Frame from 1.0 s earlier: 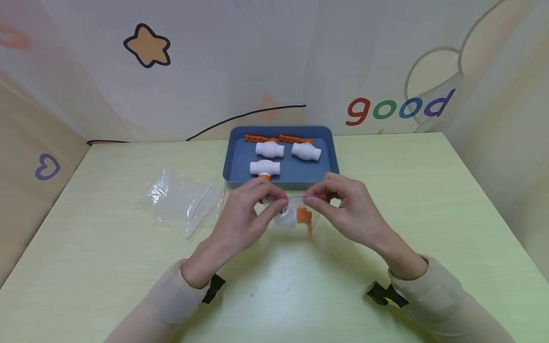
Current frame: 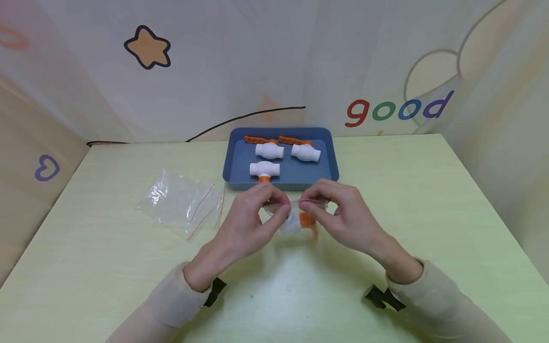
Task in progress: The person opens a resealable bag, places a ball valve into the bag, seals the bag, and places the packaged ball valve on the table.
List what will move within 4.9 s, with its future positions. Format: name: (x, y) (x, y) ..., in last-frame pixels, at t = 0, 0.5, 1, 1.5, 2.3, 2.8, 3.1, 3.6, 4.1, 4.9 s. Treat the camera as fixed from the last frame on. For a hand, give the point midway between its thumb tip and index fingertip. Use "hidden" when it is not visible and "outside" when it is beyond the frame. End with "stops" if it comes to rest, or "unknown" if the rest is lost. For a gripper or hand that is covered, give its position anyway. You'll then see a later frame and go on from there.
white and orange ball valve in clear zip bag: (295, 221) (294, 224) (294, 226) (293, 227) (290, 213) (293, 211) (295, 211) (299, 212) (300, 212) (320, 200)
left hand: (291, 206) (293, 206) (294, 209) (289, 204) (278, 194) (279, 194) (281, 196) (285, 197) stops
right hand: (302, 205) (300, 208) (300, 211) (302, 201) (299, 207) (295, 208) (296, 208) (300, 210) (302, 210) (323, 199)

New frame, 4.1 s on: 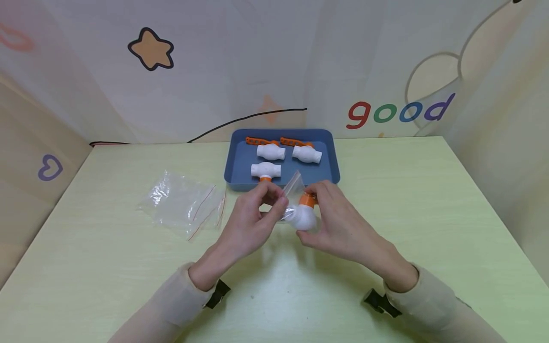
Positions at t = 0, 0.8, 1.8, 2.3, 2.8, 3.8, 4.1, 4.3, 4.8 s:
white and orange ball valve in clear zip bag: (301, 213) (320, 200) (368, 192) (380, 185) (396, 180) (406, 174) (415, 180) stops
left hand: (289, 199) (288, 196) (284, 204) (282, 203) (279, 202) (265, 201) (260, 198) (255, 197) (241, 198)
right hand: (303, 211) (324, 200) (371, 194) (384, 192) (397, 190) (408, 175) (398, 173) (390, 173) (374, 180)

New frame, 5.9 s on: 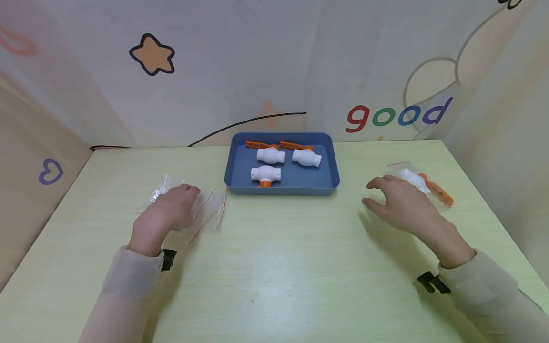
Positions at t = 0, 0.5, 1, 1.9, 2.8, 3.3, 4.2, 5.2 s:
clear zip bag with red seal line: (192, 207) (199, 208) (203, 208) (207, 203) (209, 199) (217, 199) (245, 203) (267, 215)
left hand: (202, 200) (206, 206) (211, 204) (216, 196) (221, 192) (231, 194) (257, 201) (277, 213)
right hand: (361, 194) (361, 195) (361, 195) (360, 196) (355, 197) (352, 198) (338, 198) (311, 208)

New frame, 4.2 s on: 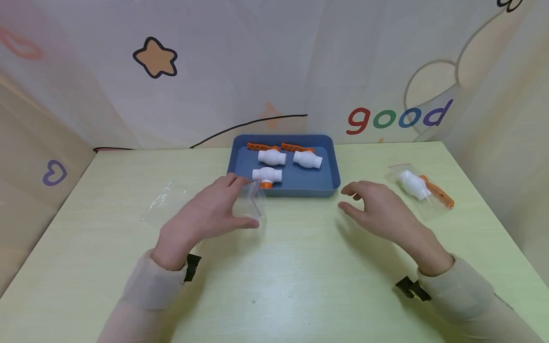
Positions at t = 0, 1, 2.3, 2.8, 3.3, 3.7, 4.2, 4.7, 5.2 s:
clear zip bag with red seal line: (246, 202) (266, 215) (292, 226) (297, 220) (293, 216) stops
left hand: (258, 202) (278, 214) (300, 224) (292, 217) (289, 216) (290, 216) (292, 216) (293, 217) (287, 216)
right hand: (339, 199) (312, 209) (308, 215) (316, 209) (316, 208) (312, 208) (309, 207) (305, 214) (305, 210)

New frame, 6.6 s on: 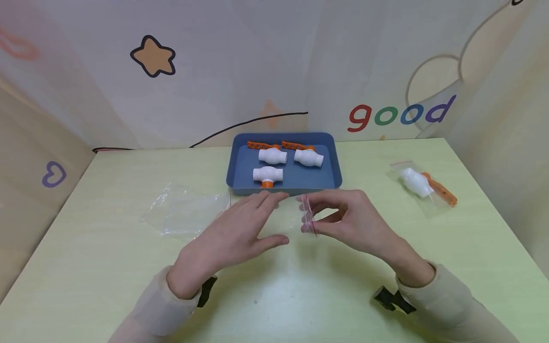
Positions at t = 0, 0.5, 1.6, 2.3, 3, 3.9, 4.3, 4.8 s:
clear zip bag with red seal line: (290, 216) (286, 211) (283, 210) (282, 211) stops
left hand: (290, 215) (283, 210) (278, 209) stops
right hand: (304, 212) (310, 200) (297, 188) (283, 177) (280, 174) (280, 174) (278, 170) (281, 165)

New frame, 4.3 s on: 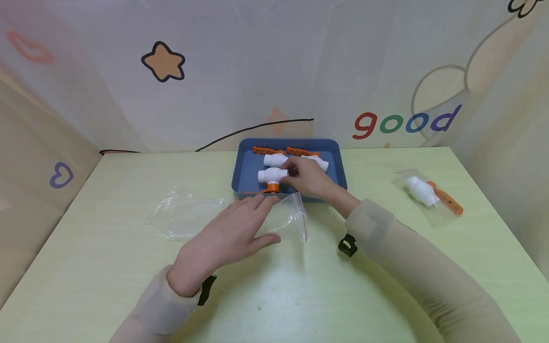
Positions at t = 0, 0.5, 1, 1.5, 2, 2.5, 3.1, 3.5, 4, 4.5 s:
clear zip bag with red seal line: (286, 217) (284, 217) (284, 217) (282, 216) (276, 212) (270, 207) (264, 203) stops
white ball valve with orange handle: (273, 177) (275, 174) (289, 169) (296, 166) (306, 164) (314, 163) (318, 165) (316, 169) (311, 176) (303, 183)
left hand: (282, 216) (281, 216) (282, 217) (279, 215) (274, 210) (268, 206) (262, 203) stops
right hand: (283, 175) (286, 170) (299, 165) (307, 162) (316, 161) (325, 160) (329, 160) (327, 166) (323, 171) (315, 178)

